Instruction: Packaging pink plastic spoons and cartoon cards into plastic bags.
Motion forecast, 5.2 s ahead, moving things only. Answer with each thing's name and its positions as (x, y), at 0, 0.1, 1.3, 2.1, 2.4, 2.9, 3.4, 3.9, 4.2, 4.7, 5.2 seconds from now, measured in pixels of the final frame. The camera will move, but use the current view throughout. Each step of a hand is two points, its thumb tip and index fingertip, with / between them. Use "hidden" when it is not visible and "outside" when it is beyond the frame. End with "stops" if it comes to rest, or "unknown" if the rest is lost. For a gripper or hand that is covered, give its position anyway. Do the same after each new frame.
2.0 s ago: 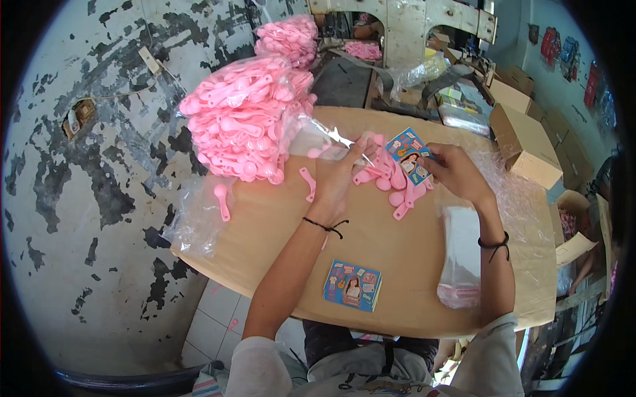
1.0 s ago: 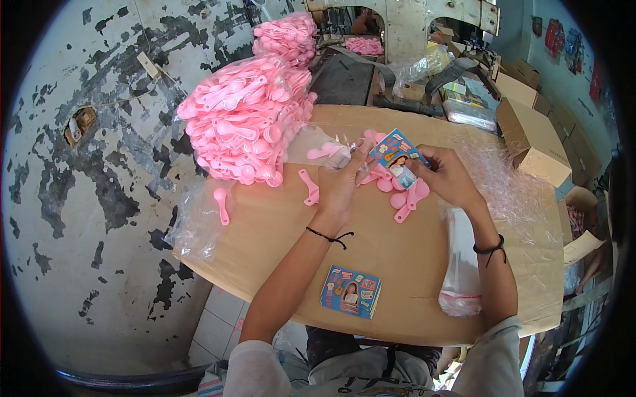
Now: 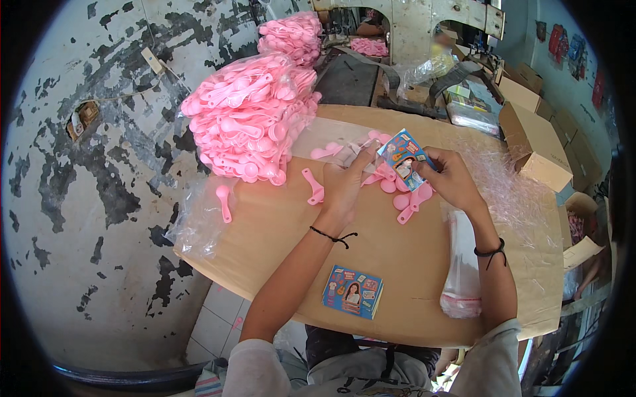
clear plastic bag: (340, 147) (341, 147) (379, 157) (328, 136) (364, 149) (394, 151) (413, 191) (405, 203) (395, 194) (398, 200) (404, 193)
blue cartoon card with yellow back: (406, 159) (406, 159) (366, 155) (301, 138) (334, 149) (365, 156) (381, 189) (397, 225) (384, 217) (385, 218) (400, 220)
pink plastic spoon: hidden hidden hidden (412, 153) (424, 146) (411, 153) (411, 177) (410, 197) (396, 190) (400, 200) (405, 189)
left hand: (372, 147)/(371, 142) (370, 145)/(372, 137) (390, 164)/(384, 120) (325, 131)/(317, 109) (356, 148)/(352, 120) (368, 152)/(376, 138) (426, 203)/(428, 173) (414, 191)/(425, 182) (392, 165)/(400, 161) (390, 177)/(393, 170) (392, 164)/(403, 160)
right hand: (416, 164)/(415, 167) (415, 166)/(414, 167) (390, 154)/(386, 156) (414, 149)/(411, 157) (435, 135)/(431, 136) (432, 146)/(433, 145) (423, 168)/(424, 163) (422, 164)/(417, 148) (422, 163)/(418, 146) (409, 175)/(406, 163) (472, 132)/(467, 133)

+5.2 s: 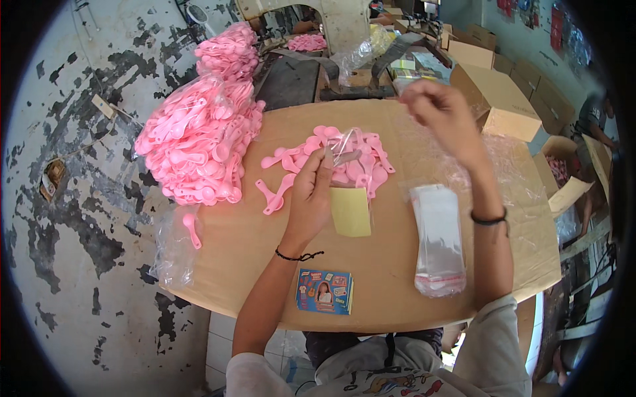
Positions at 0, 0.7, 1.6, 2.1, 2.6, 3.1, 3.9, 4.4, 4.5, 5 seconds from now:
clear plastic bag: (349, 184) (346, 181) (360, 177) (339, 175) (334, 186) (347, 190) (348, 202) (366, 188) (409, 221) hidden
blue cartoon card with yellow back: (351, 211) (343, 204) (357, 203) (342, 193) (333, 197) (349, 195) (349, 205) (369, 192) (409, 223) hidden
pink plastic spoon: (350, 180) (347, 175) (361, 172) (336, 161) (335, 165) (342, 162) hidden hidden hidden hidden
left hand: (329, 159)/(342, 151) (331, 158)/(344, 154) (346, 164)/(357, 159) (320, 149)/(338, 150) (318, 147)/(341, 150) (334, 160)/(344, 151) (325, 173)/(330, 176) (348, 181)/(335, 149) (340, 183)/(335, 149) (368, 234)/(369, 223)
right hand: (406, 104)/(402, 106) (380, 161)/(370, 153) (367, 128)/(360, 132) (355, 158)/(351, 154) (351, 165)/(345, 159) (358, 158)/(349, 151) (378, 165)/(360, 166) (375, 177)/(376, 168) (419, 211)/(419, 196) (532, 342)/(534, 338)

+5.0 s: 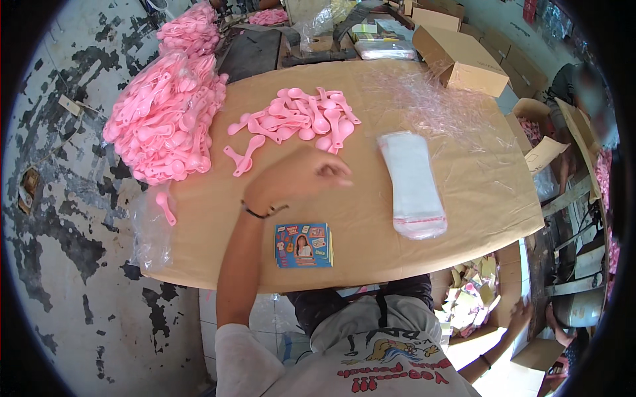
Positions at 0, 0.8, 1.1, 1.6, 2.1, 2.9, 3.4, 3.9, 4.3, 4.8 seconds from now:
clear plastic bag: hidden hidden hidden hidden hidden (413, 184) (436, 135) (268, 128) (251, 121) (249, 126)
blue cartoon card with yellow back: (302, 245) (302, 245) (302, 245) (302, 245) (302, 245) (302, 245) (302, 245) (302, 245) (301, 229) (338, 134)
left hand: (341, 183)/(340, 173) (239, 133)/(243, 132) (234, 133)/(238, 133) (235, 135)/(238, 134) (245, 140)/(246, 140) (393, 217)/(406, 188) (401, 207)/(406, 175) (251, 110)/(272, 103) (278, 112)/(284, 106) (281, 113)/(286, 114)
right hand: (525, 294)/(527, 290) (335, 187)/(334, 184) (278, 183)/(277, 179) (302, 172)/(290, 164) (472, 113)/(470, 102) (431, 180)/(435, 172) (444, 136)/(442, 135) (310, 216)/(314, 195) (314, 229)/(317, 212) (345, 134)/(344, 134)

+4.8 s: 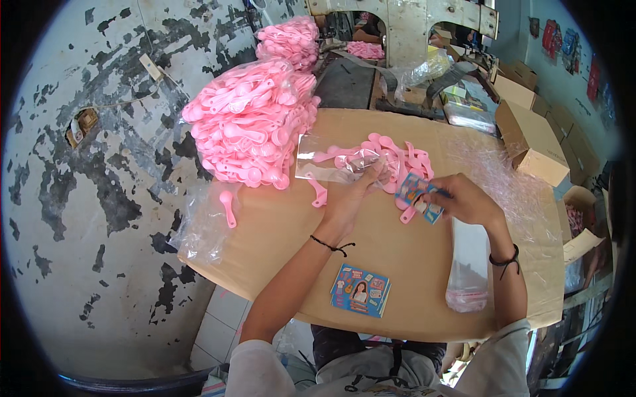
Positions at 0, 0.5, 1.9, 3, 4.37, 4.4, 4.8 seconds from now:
clear plastic bag: (343, 163) (343, 163) (283, 145) (387, 145) (412, 197) (416, 199) (426, 196)
blue cartoon card with yellow back: (422, 198) (409, 173) (263, 149) (360, 142) (412, 225) (413, 227) (418, 221)
pink plastic spoon: (321, 198) (321, 198) (322, 196) (452, 150) (408, 199) (410, 200) (417, 202)
left hand: (378, 163)/(379, 162) (377, 162)/(375, 157) (278, 136)/(280, 116) (386, 139)/(380, 117) (430, 214)/(432, 186) (431, 217)/(437, 189) (431, 213)/(439, 196)
right hand: (428, 199)/(425, 198) (415, 181)/(412, 181) (319, 198)/(327, 192) (451, 151)/(449, 147) (440, 160)/(435, 151) (444, 155)/(439, 143) (434, 170)/(432, 153)

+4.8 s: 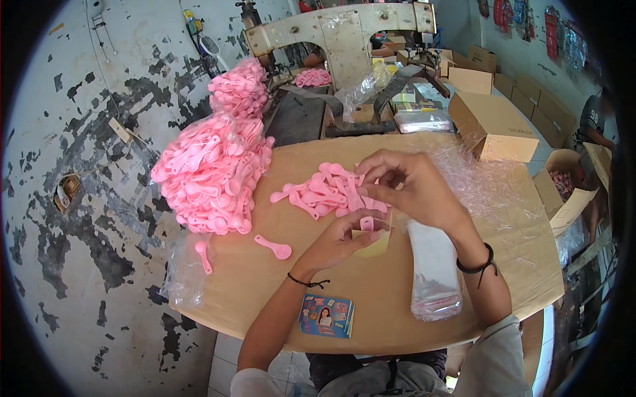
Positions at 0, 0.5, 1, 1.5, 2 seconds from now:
clear plastic bag: (372, 218) (364, 228) (356, 235) (356, 246) (378, 229)
blue cartoon card with yellow back: (372, 243) (363, 251) (349, 258) (348, 267) (381, 249)
pink plastic spoon: (367, 225) (362, 230) (354, 235) (355, 240) (373, 223)
left hand: (381, 233)/(390, 214) (353, 203)/(363, 192) (350, 203)/(359, 202) (353, 218)/(362, 211) (359, 205)/(368, 196)
right hand: (372, 193)/(366, 177) (372, 188)/(365, 176) (365, 204)/(363, 192) (367, 211)/(368, 202) (394, 158)/(389, 153)

